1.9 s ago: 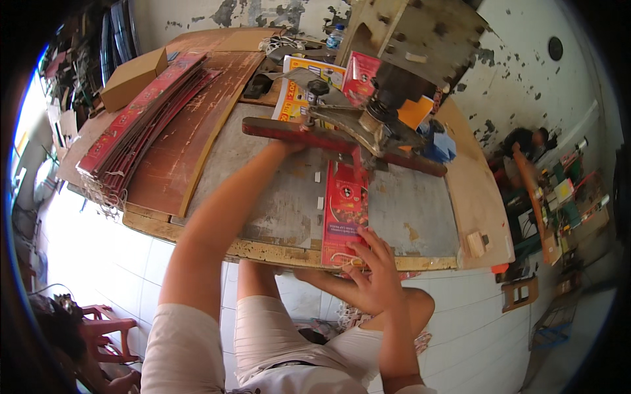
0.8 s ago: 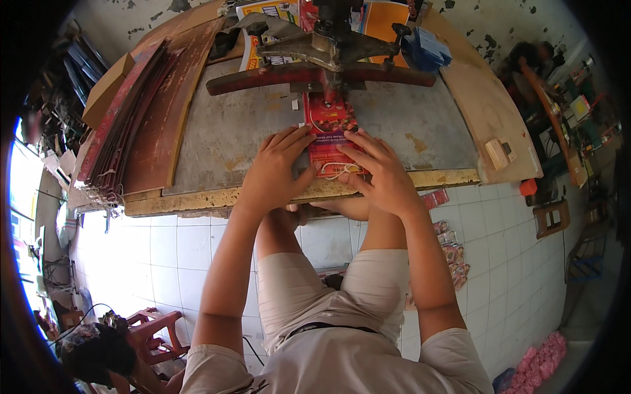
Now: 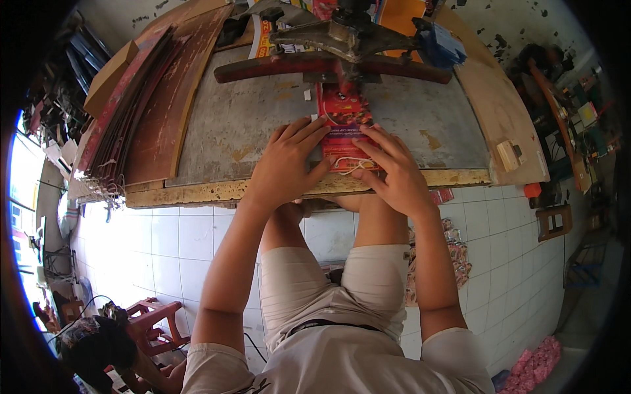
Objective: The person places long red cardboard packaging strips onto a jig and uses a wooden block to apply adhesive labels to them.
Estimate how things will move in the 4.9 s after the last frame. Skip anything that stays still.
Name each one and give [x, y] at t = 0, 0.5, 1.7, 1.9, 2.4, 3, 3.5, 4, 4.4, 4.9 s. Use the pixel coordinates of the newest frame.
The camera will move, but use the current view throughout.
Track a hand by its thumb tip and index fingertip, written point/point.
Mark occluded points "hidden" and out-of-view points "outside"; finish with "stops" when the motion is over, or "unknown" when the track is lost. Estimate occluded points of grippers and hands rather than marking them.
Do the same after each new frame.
wooden block: [509, 156] [509, 156] [509, 156] [509, 156] [509, 153] [441, 145] [416, 149] stops
left hand: [325, 158]/[325, 127] [327, 157]/[325, 126] [325, 158]/[324, 127] [326, 162]/[324, 131] [325, 195]/[324, 162] [317, 195]/[317, 169] [315, 196]/[316, 170] [320, 197]/[321, 170] [319, 197]/[320, 171] [315, 198]/[318, 173]
right hand: [354, 176]/[358, 142] [354, 174]/[359, 142] [353, 173]/[358, 141] [357, 173]/[361, 143] [497, 161]/[506, 149] [433, 180]/[437, 155] [437, 146]/[441, 129] [453, 149]/[460, 135] [447, 132]/[450, 127] [485, 108]/[483, 105]

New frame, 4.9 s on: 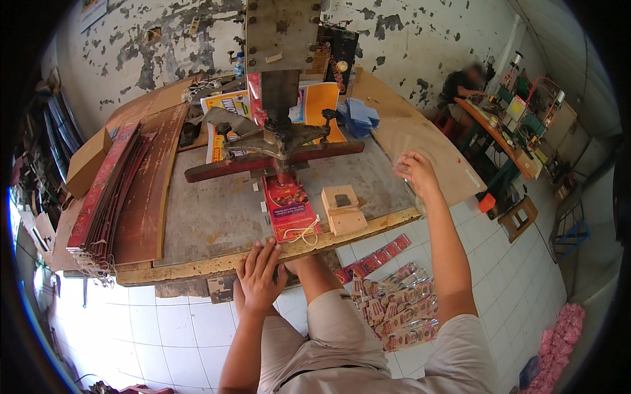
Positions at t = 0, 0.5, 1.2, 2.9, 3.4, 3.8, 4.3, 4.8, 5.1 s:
left hand: [277, 267]/[276, 246] [280, 266]/[277, 247] [280, 266]/[278, 247] [278, 270]/[275, 249] [333, 219]/[335, 191] [327, 213]/[332, 191] [327, 213]/[331, 198] stops
right hand: [404, 157]/[402, 156] [408, 158]/[405, 158] [418, 170]/[431, 152] [368, 191]/[351, 183] [362, 199]/[346, 179] [359, 202]/[355, 178] [358, 208]/[358, 184] stops

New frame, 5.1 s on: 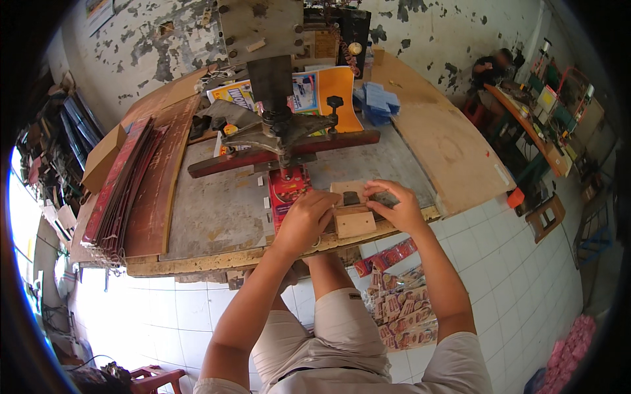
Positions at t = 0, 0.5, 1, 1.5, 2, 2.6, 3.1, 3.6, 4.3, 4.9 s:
wooden block: [352, 209] [350, 208] [336, 210] [293, 210] [289, 185] stops
left hand: [333, 212]/[338, 198] [333, 256]/[312, 221] [332, 250]/[313, 219] [331, 251]/[317, 224] [331, 248]/[314, 220] [331, 251]/[314, 223] [331, 252]/[314, 222] [327, 253]/[312, 224] [325, 252]/[310, 223] [321, 253]/[308, 223]
right hand: [370, 205]/[370, 183] [360, 239]/[355, 216] [353, 247]/[349, 217] [309, 240]/[299, 213] [301, 206]/[290, 189] [301, 210]/[292, 191] [299, 207]/[297, 186] [305, 210]/[318, 181] [298, 208]/[313, 180] [294, 209]/[310, 179]

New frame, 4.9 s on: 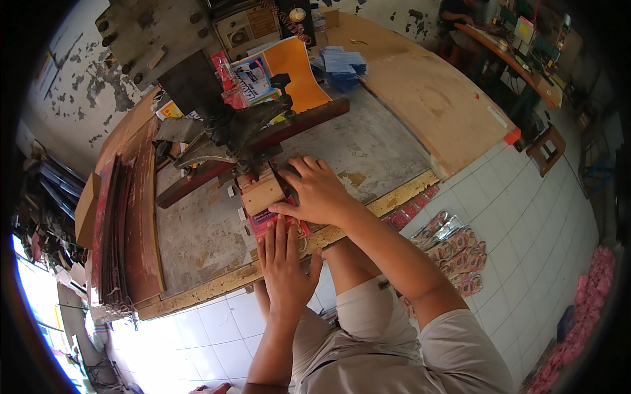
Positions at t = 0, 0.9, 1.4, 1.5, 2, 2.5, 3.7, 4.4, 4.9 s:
wooden block: [261, 190] [262, 191] [261, 190] [263, 188] [263, 190] [265, 189] [456, 132] stops
left hand: [315, 251]/[292, 223] [315, 251]/[292, 223] [319, 248]/[295, 222] [319, 248]/[295, 221] [321, 247]/[296, 220] [330, 245]/[300, 218] [253, 281]/[229, 272] stops
right hand: [274, 210]/[283, 172] [274, 210]/[288, 171] [278, 209]/[285, 168] [279, 207]/[287, 167] [281, 207]/[287, 169] [287, 203]/[298, 175] [457, 139]/[466, 134] [400, 208]/[401, 182] [399, 207]/[401, 184]

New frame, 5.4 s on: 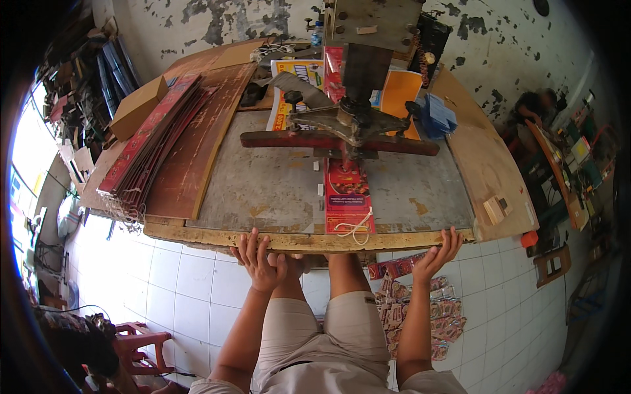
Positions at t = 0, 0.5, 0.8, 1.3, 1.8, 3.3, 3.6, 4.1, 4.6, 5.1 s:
long red packaging strip: [348, 183] [348, 183] [344, 182] [344, 168] [375, 177] [432, 274] stops
left hand: [279, 254]/[264, 237] [283, 254]/[267, 236] [286, 251]/[273, 233] [289, 249]/[278, 229] [287, 248]/[276, 227] unknown
right hand: [436, 247]/[444, 230] [386, 244]/[398, 223] [346, 234]/[352, 206] [348, 231]/[354, 204] [411, 250]/[407, 226] [407, 295]/[410, 287] [372, 315]/[369, 312] [423, 274]/[429, 264] [386, 255]/[396, 235] [387, 253]/[397, 235]

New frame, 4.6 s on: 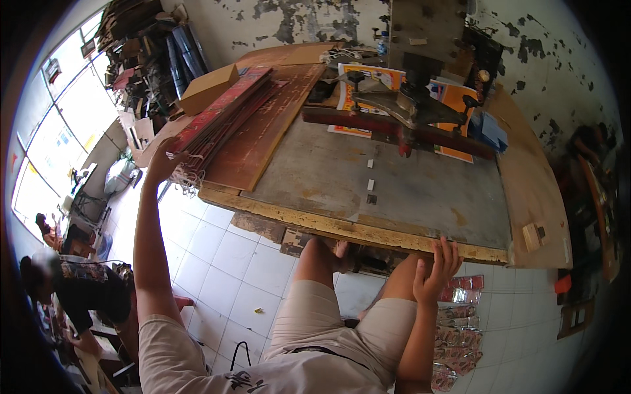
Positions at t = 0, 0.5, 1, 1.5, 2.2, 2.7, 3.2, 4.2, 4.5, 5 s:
long red packaging strip: [217, 106] [217, 106] [201, 101] [152, 128] [301, 217] [429, 290] [395, 256] [384, 269] [388, 266] [390, 267]
left hand: [185, 154]/[178, 138] [176, 158]/[175, 144] [158, 128]/[156, 128] [61, 158]/[62, 148] [133, 181]/[148, 171] [363, 196]/[363, 182] [370, 218]/[372, 195] [370, 236]/[377, 205] stops
right hand: [422, 261]/[434, 243] [422, 260]/[436, 243] [422, 259]/[436, 242] [357, 271]/[377, 246] [407, 319]/[415, 301] [430, 368]/[447, 333] [392, 324]/[414, 286] [406, 238]/[416, 211] stops

